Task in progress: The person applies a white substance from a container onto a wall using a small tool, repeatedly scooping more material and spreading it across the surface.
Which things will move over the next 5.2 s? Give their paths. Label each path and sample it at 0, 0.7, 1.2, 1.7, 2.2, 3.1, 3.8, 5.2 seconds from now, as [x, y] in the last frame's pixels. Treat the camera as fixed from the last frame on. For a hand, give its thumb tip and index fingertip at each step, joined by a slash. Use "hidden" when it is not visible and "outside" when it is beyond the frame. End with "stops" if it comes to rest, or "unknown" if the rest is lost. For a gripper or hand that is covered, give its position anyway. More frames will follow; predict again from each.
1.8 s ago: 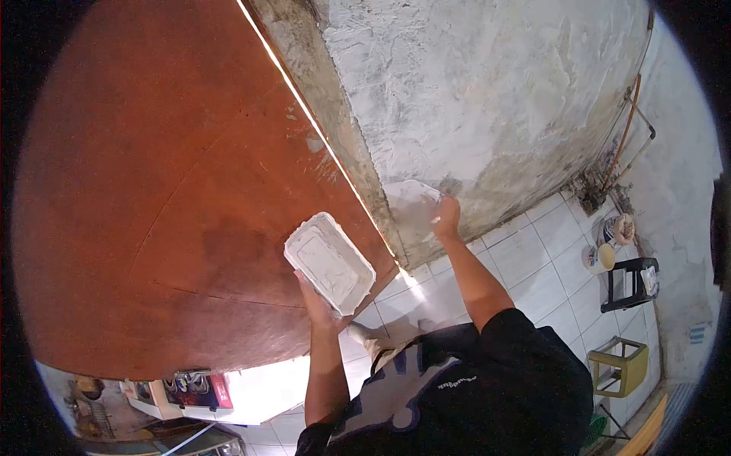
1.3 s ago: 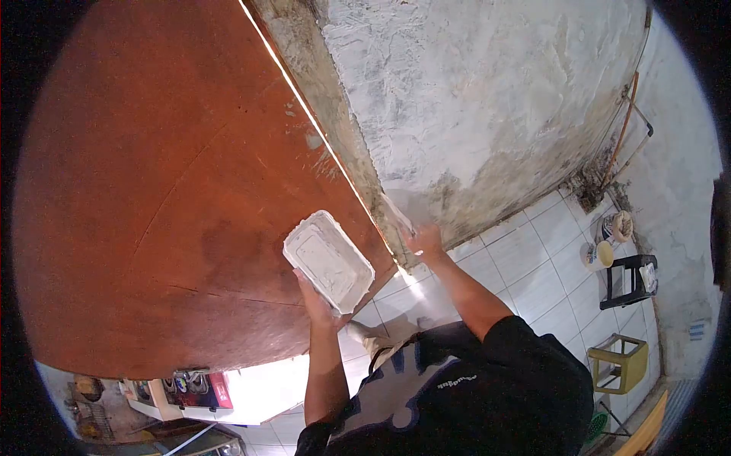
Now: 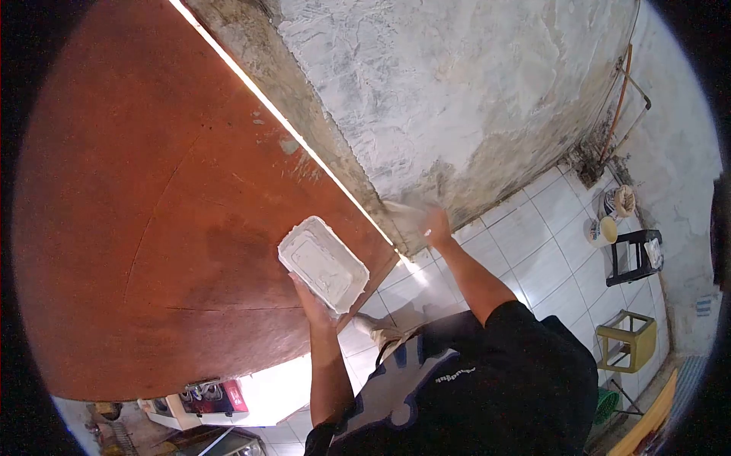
white rectangular plastic container: [323, 264] [327, 262] [325, 266] [323, 270] [323, 271] [334, 274] [352, 266] [357, 275]
plaster-covered putty knife: [409, 217] [436, 200] [406, 216] [419, 212] [404, 219] [411, 222] [397, 219] [387, 241]
left hand: [290, 276]/[303, 251] [294, 270]/[309, 247] [292, 275]/[306, 253] [292, 278]/[306, 257] [292, 277]/[307, 258] [303, 271]/[331, 254] [315, 269]/[346, 255] [337, 265]/[343, 252]
right hand: [414, 215]/[418, 210] [443, 209]/[445, 211] [410, 214]/[420, 210] [426, 215]/[433, 217] [412, 217]/[416, 214] [423, 230]/[421, 226] [409, 228]/[408, 223] [395, 245]/[397, 233]

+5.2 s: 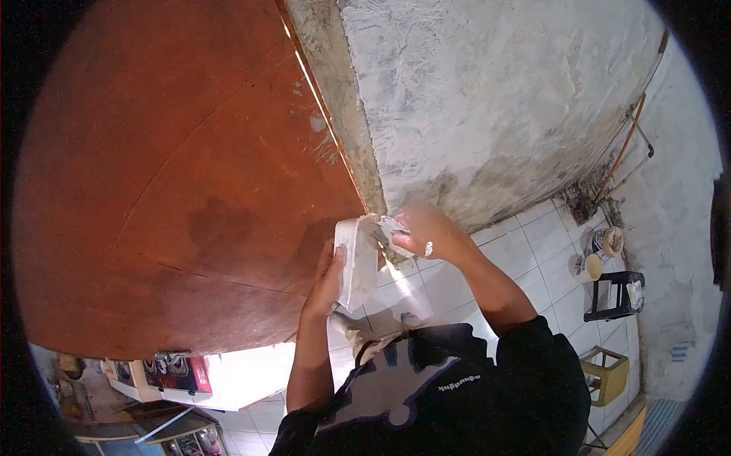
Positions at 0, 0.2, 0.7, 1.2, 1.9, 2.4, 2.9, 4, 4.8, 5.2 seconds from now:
white rectangular plastic container: [358, 261] [351, 259] [321, 250] [322, 245] [320, 251] [321, 247] [338, 247] [324, 250] [316, 247] [314, 257]
plaster-covered putty knife: [392, 234] [388, 253] [389, 229] [360, 235] [370, 244] [397, 215] [385, 237] [336, 255] [327, 258] [380, 231]
left hand: [341, 247]/[347, 237] [331, 248]/[338, 237] [281, 251]/[306, 232] [290, 246]/[316, 225] [281, 251]/[309, 231] [283, 248]/[305, 227] [313, 239]/[320, 223] [290, 251]/[315, 224] [281, 256]/[303, 230] [281, 262]/[298, 239]
right hand: [399, 238]/[402, 228] [393, 255]/[396, 245] [400, 224]/[394, 223] [378, 248]/[377, 233] [378, 238]/[370, 236] [409, 209]/[408, 209] [385, 236]/[389, 222] [346, 266]/[345, 239] [333, 264]/[335, 253] [394, 229]/[390, 225]

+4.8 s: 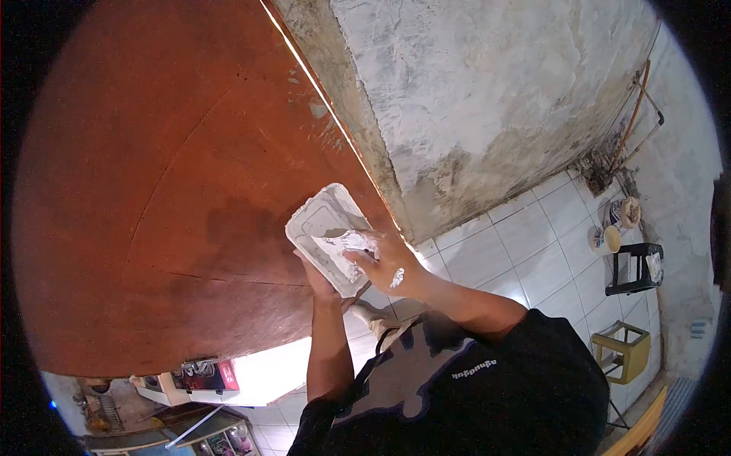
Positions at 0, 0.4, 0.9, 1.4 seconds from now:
white rectangular plastic container: [329, 237] [329, 247] [338, 254] [365, 250]
plaster-covered putty knife: [342, 247] [395, 215] [426, 219] [430, 192]
left hand: [294, 250]/[315, 221] [295, 256]/[311, 231] [304, 255]/[320, 232] [341, 235]/[361, 234]
right hand: [347, 253]/[349, 242] [409, 211]/[405, 208] [434, 211]/[432, 213] [425, 194]/[431, 188]

